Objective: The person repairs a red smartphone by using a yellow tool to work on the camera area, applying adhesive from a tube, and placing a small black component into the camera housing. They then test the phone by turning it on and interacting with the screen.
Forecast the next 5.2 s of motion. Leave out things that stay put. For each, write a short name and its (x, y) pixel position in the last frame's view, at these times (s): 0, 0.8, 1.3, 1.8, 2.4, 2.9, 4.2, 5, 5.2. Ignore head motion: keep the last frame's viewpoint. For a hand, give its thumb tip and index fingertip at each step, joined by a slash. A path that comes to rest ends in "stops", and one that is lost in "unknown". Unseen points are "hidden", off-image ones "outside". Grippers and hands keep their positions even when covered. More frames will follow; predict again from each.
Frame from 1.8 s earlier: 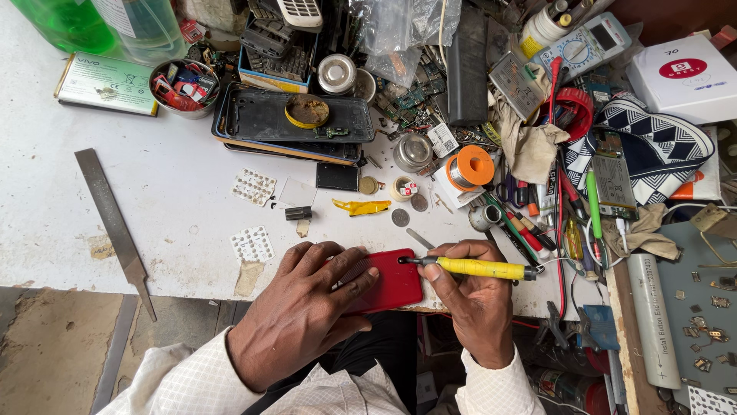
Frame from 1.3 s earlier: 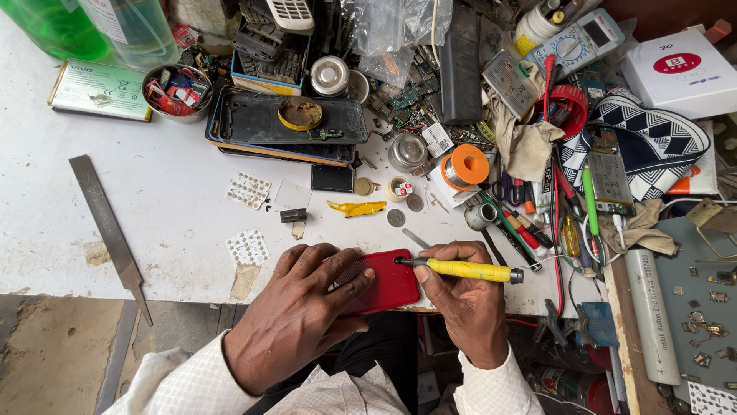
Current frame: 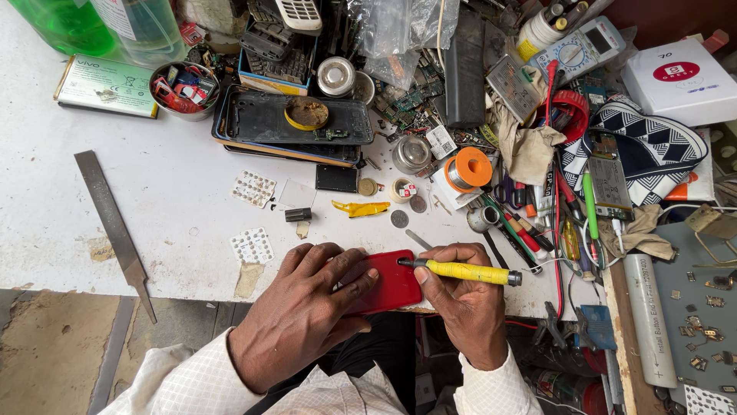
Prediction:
yellow marker pen: (463, 271) (463, 270) (510, 276) (597, 304) (465, 269) (446, 268) (508, 250) stops
black marker cap: (298, 214) (298, 214) (298, 214) (298, 214) (326, 228) (365, 254) hidden hidden hidden
metal tweezers: (420, 240) (420, 240) (420, 240) (420, 240) hidden hidden (436, 259) (455, 267) (454, 267)
left hand: (365, 332)/(372, 271) (364, 334)/(373, 272) (361, 332)/(370, 274) (332, 313)/(340, 247) (314, 236)/(324, 219) (343, 265)/(366, 244) (366, 328)/(363, 239) (365, 321)/(362, 261) (365, 321)/(360, 263)
right hand: (423, 275)/(437, 259) (421, 273)/(437, 257) (470, 265)/(491, 252) (552, 301)/(558, 276) (446, 263)/(444, 241) (419, 263)/(420, 242) (458, 280)/(466, 257) (428, 268)/(441, 255) (426, 268)/(439, 256)

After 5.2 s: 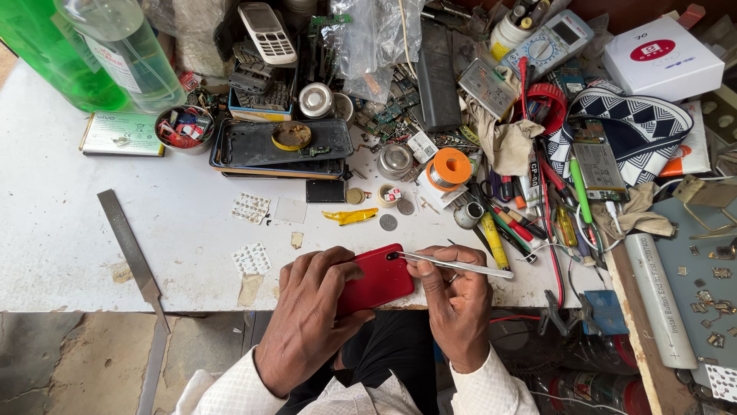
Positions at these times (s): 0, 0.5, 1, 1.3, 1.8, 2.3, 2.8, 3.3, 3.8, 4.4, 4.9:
metal tweezers: (457, 265) (458, 264) (457, 264) (458, 265) (457, 265) (458, 267) (458, 266) (457, 239) (452, 238) (453, 236) (467, 225)
small black camera lens cover: (393, 256) (393, 256) (393, 256) (393, 256) (393, 256) (393, 256) (393, 256) (393, 256) (393, 255) (393, 253) (407, 232)
left hand: (370, 323)/(358, 267) (371, 323)/(360, 269) (371, 323)/(360, 269) (372, 325)/(360, 270) (373, 323)/(359, 269) (373, 324)/(360, 269) (372, 325)/(360, 267) (378, 329)/(361, 254) (389, 337)/(388, 259) (388, 335)/(376, 257) (373, 329)/(364, 251)
right hand: (424, 267)/(436, 254) (425, 267)/(437, 254) (424, 267)/(438, 253) (426, 268)/(440, 254) (425, 269)/(439, 255) (426, 268)/(441, 255) (426, 266)/(441, 255) (434, 245)/(444, 234) (426, 245)/(438, 233) (438, 239)/(446, 233) (444, 227)/(460, 222)

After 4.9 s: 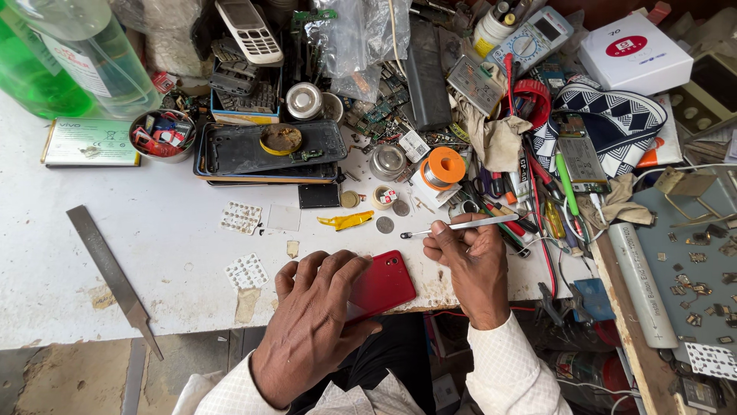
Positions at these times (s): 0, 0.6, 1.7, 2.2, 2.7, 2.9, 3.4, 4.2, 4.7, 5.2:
red smartphone: (373, 286) (369, 286) (356, 286) (346, 297) stops
metal tweezers: (465, 225) (460, 269) (438, 268) stops
white adhesive tube: (521, 180) (521, 180) (521, 180) (521, 180) (530, 177) (550, 174) (506, 321) (496, 331) (525, 325) (533, 333)
black adhesive cap with pin: hidden hidden hidden hidden hidden hidden (446, 267) (441, 306) (446, 217) hidden
left hand: (375, 334)/(363, 256) (372, 330)/(365, 252) (345, 320)/(335, 233) (306, 296)/(287, 255) (314, 319)/(314, 287) (311, 322)/(324, 283) (401, 314)/(423, 267) (445, 305)/(413, 291) (449, 230)/(427, 242) (441, 250)/(452, 213)
right hand: (438, 226)/(452, 219) (470, 280)/(467, 264) (549, 188)/(547, 174) (519, 169)/(528, 158) (523, 154)/(535, 145) (545, 160)/(552, 150) (496, 310)/(485, 277) (465, 329)/(473, 299) (492, 323)/(508, 302) (512, 336)/(514, 309)

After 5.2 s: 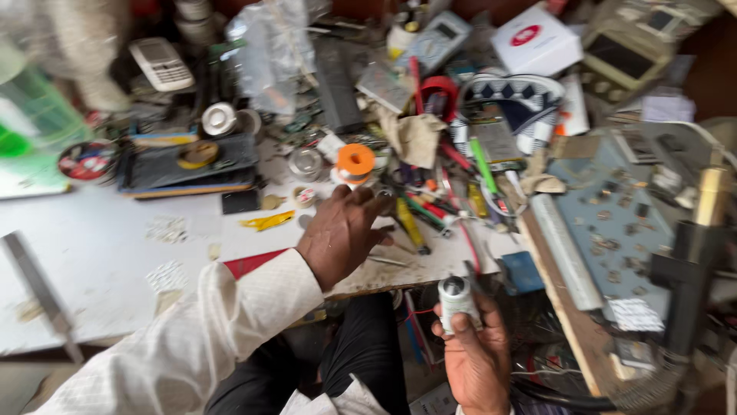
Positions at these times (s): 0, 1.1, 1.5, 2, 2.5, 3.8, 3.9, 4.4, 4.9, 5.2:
red smartphone: (256, 264) (264, 278) (261, 276) (257, 279) (221, 348) stops
white adhesive tube: (458, 304) (388, 272) (378, 265) (408, 260) (357, 255) (311, 258) stops
left hand: (382, 242)/(387, 205) (299, 324)/(272, 251) (302, 323)/(280, 244) (300, 302)/(278, 264) (264, 325)/(267, 265) (210, 285)/(279, 260) stops
right hand: (462, 318)/(466, 292) (395, 284)/(403, 264) (383, 277)/(389, 258) (410, 269)/(418, 251) (366, 263)/(367, 241) (322, 264)/(319, 246) stops

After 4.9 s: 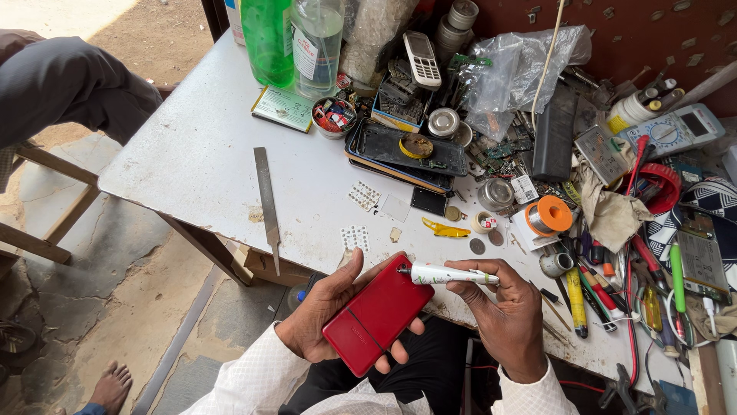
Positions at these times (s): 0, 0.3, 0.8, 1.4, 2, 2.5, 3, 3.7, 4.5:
red smartphone: (378, 315) (378, 315) (378, 316) (381, 316) (382, 317) (386, 319) (397, 321) (409, 326) (402, 324)
white adhesive tube: (449, 276) (450, 275) (451, 274) (452, 275) (452, 275) (452, 279) (452, 283) (461, 283) (477, 277)
left hand: (351, 248)/(412, 257) (351, 249)/(412, 258) (353, 250)/(412, 258) (355, 253)/(413, 260) (355, 253)/(413, 260) (358, 255)/(416, 262) (369, 259)/(428, 282) (383, 268)/(437, 294) (376, 264)/(418, 259)
right hand: (452, 284)/(455, 268) (452, 285)/(456, 267) (454, 284)/(456, 267) (456, 286)/(458, 268) (456, 285)/(459, 267) (458, 289)/(462, 269) (458, 293)/(463, 273) (466, 295)/(473, 271) (474, 287)/(483, 264)

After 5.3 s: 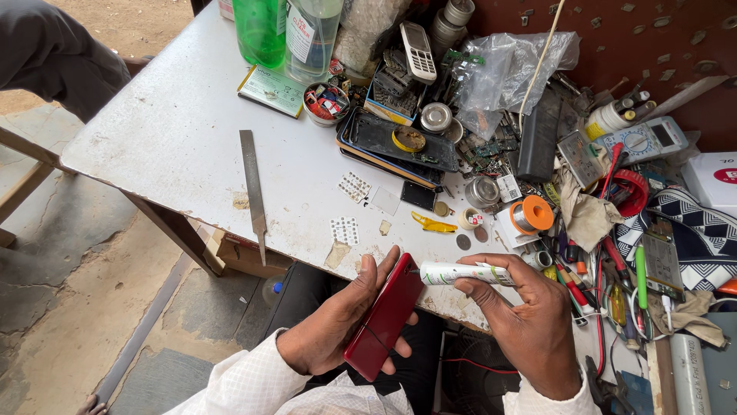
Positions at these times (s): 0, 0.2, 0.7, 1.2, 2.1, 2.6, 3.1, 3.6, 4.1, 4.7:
left hand: (362, 258)/(397, 254) (362, 258)/(398, 254) (360, 257)/(397, 253) (362, 257)/(399, 253) (363, 258)/(399, 252) (362, 257)/(398, 253) (359, 256)/(397, 252) (358, 255)/(405, 256) (350, 249)/(414, 263) (349, 247)/(414, 260)

